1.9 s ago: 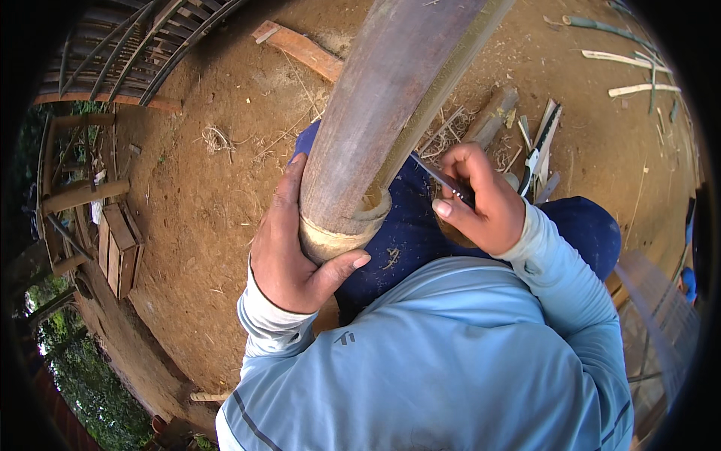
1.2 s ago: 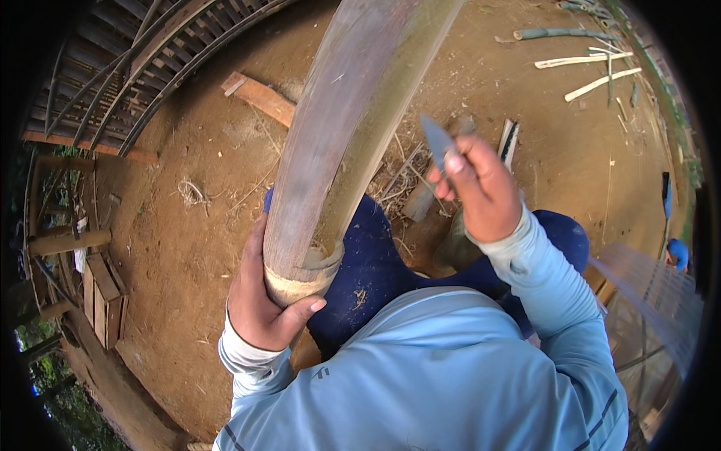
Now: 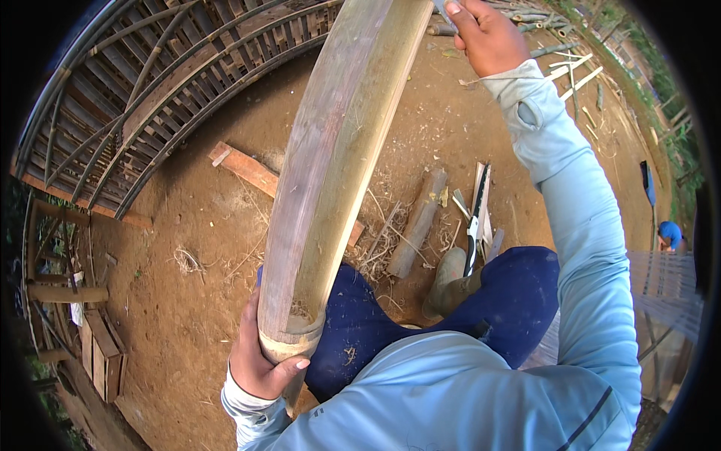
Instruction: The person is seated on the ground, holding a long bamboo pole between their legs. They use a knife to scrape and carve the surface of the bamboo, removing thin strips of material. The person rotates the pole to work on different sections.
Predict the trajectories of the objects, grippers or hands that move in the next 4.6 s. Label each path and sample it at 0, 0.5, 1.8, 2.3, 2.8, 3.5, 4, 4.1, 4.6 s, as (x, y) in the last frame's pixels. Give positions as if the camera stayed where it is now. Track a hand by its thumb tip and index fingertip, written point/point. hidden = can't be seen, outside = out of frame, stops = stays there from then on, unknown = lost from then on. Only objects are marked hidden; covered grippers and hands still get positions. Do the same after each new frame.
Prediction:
hollowed bamboo pole: (336, 141) (334, 144) (339, 141) (335, 146) (336, 141) (333, 156) (329, 168) (331, 165) (326, 174)
small knife with black handle: (446, 11) (418, 45) (414, 68) (427, 45) (395, 128) (370, 180) (388, 135) (376, 186) (382, 175)
right hand: (450, 4)/(459, 27) (426, 44)/(439, 67) (415, 69)/(422, 77) (419, 65)/(434, 87) (401, 118)/(416, 135) (379, 180)/(394, 186) (382, 170)/(402, 182) (380, 188)/(399, 197) (391, 174)/(410, 184)

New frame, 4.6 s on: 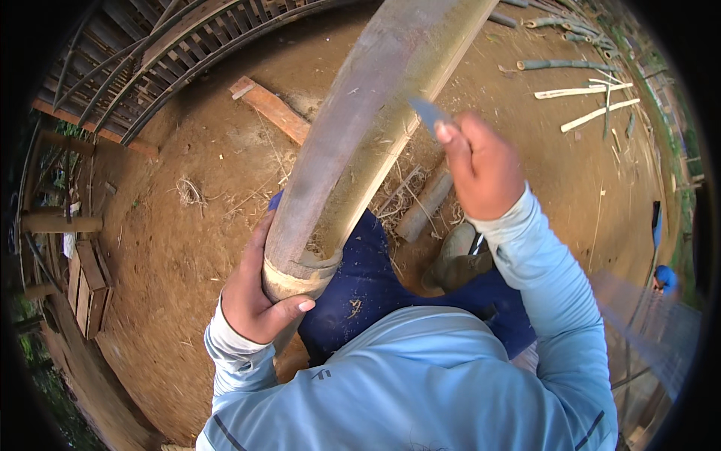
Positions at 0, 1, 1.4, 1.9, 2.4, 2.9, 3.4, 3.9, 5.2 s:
hollowed bamboo pole: (374, 105) (373, 121) (368, 131) (365, 131) (362, 134) (359, 137) (367, 135) (371, 130) (376, 127)
small knife with black handle: (435, 118) (379, 184) (399, 151) (370, 213) (373, 186) (354, 237) (420, 213) (509, 27) (387, 191)
right hand: (447, 118)/(459, 135) (392, 182)/(413, 192) (405, 170)/(418, 177) (375, 215)/(395, 220) (373, 205)/(394, 212) (361, 240)/(383, 244) (418, 226)/(417, 233) (505, 41)/(504, 65) (399, 183)/(411, 186)

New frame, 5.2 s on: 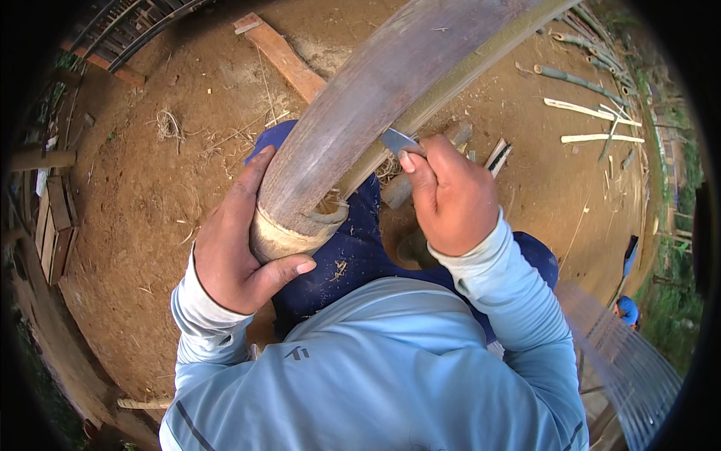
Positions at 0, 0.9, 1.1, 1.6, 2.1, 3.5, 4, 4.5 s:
hollowed bamboo pole: (411, 73) (406, 78) (403, 83) (408, 81) (400, 90) stops
small knife with black handle: (406, 145) (405, 150) (434, 111) (368, 185) (396, 161) (370, 186) (363, 190) (444, 184)
right hand: (424, 140)/(432, 147) (408, 160)/(416, 163) (427, 138)/(434, 147) (379, 190)/(388, 189) (396, 172)/(411, 181) (369, 199)/(382, 199) (368, 200)/(380, 199) (389, 199)/(403, 177)

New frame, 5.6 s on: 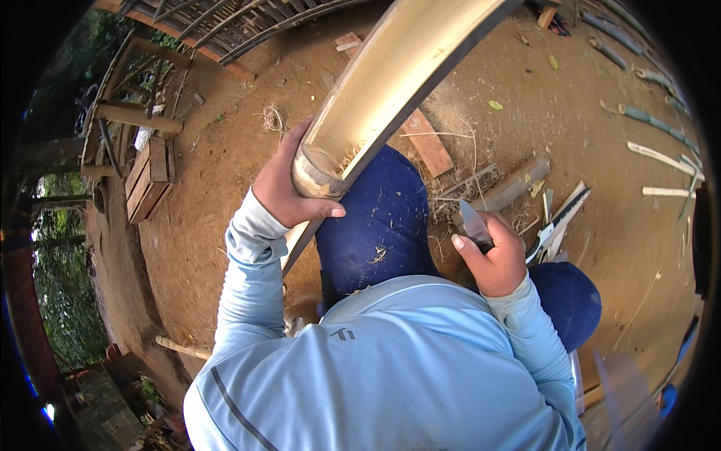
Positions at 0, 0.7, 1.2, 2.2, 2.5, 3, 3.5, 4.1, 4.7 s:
hollowed bamboo pole: (389, 73) (427, 75) (432, 112) (479, 74) (465, 86) (501, 80) (520, 82) (518, 85) (488, 74)
small knife with black handle: (477, 229) (565, 209) (559, 216) (551, 222) (551, 222) (609, 194) hidden (626, 73) (586, 46)
left hand: (345, 216)/(305, 122) (360, 224)/(331, 121) (373, 220)/(365, 113) (366, 239)/(348, 128) (366, 239)/(333, 126) (361, 240)/(328, 146) (358, 234)/(330, 158) (360, 236)/(329, 160) (349, 235)/(314, 166)
right hand: (460, 239)/(467, 216) (551, 210)/(545, 201) (545, 218)/(538, 210) (538, 226)/(534, 216) (545, 224)/(542, 209) (614, 192)/(598, 189) unknown

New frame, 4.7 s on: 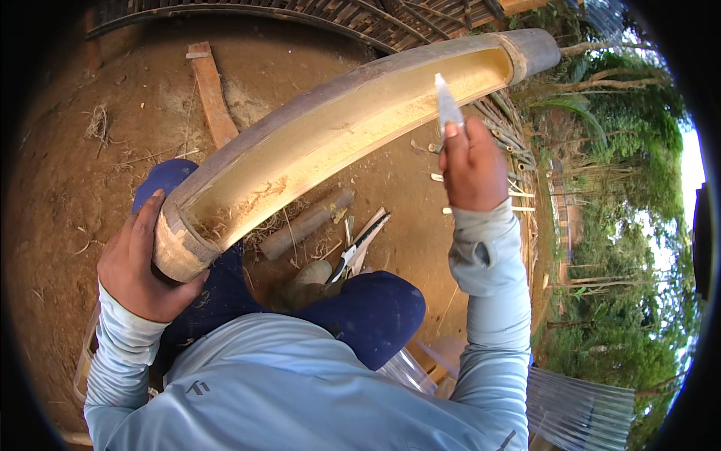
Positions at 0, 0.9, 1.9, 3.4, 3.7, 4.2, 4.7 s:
hollowed bamboo pole: (351, 121) (348, 119) (339, 123) (333, 131) (331, 133) (327, 134) (323, 137)
small knife with black handle: (449, 115) (435, 114) (377, 141) (399, 136) (378, 148) (311, 189) (301, 197)
left hand: (186, 272)/(156, 189) (189, 267)/(162, 187) (193, 268)/(168, 185) stops
right hand: (448, 123)/(447, 143) (425, 132)/(428, 154) (364, 163)/(372, 177) (368, 168)/(381, 184) (354, 173)/(366, 190) (314, 204)/(326, 209) (299, 219)/(313, 220)

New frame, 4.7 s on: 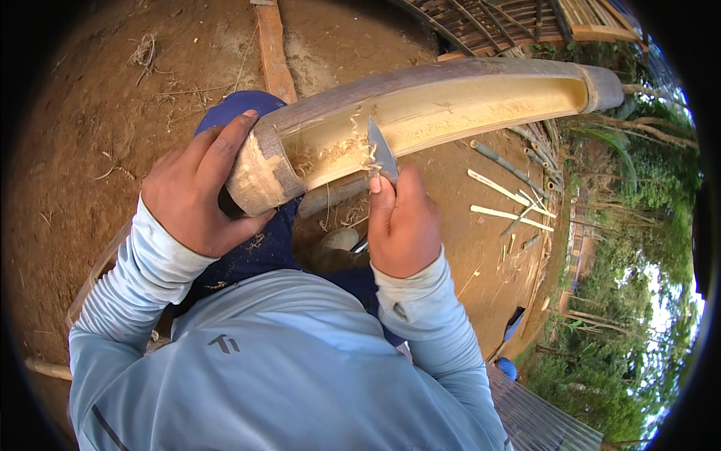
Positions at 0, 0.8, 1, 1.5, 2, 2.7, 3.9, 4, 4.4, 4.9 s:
hollowed bamboo pole: (422, 107) (422, 112) (416, 107) (413, 105) (413, 96) (412, 93) (432, 101) (427, 99) (422, 104) (420, 103)
small knife with black handle: (383, 158) (348, 173) (395, 148) (331, 188) (328, 188) (416, 222) (432, 146) (424, 145) (475, 127) (443, 135)
right hand: (378, 178)/(389, 183) (361, 186)/(374, 191) (363, 180)/(374, 183) (332, 207)/(340, 208) (300, 204)/(328, 136) (405, 220)/(416, 207) (445, 152)/(443, 165) (430, 157)/(430, 168) (441, 148)/(439, 159) (432, 150)/(431, 165)

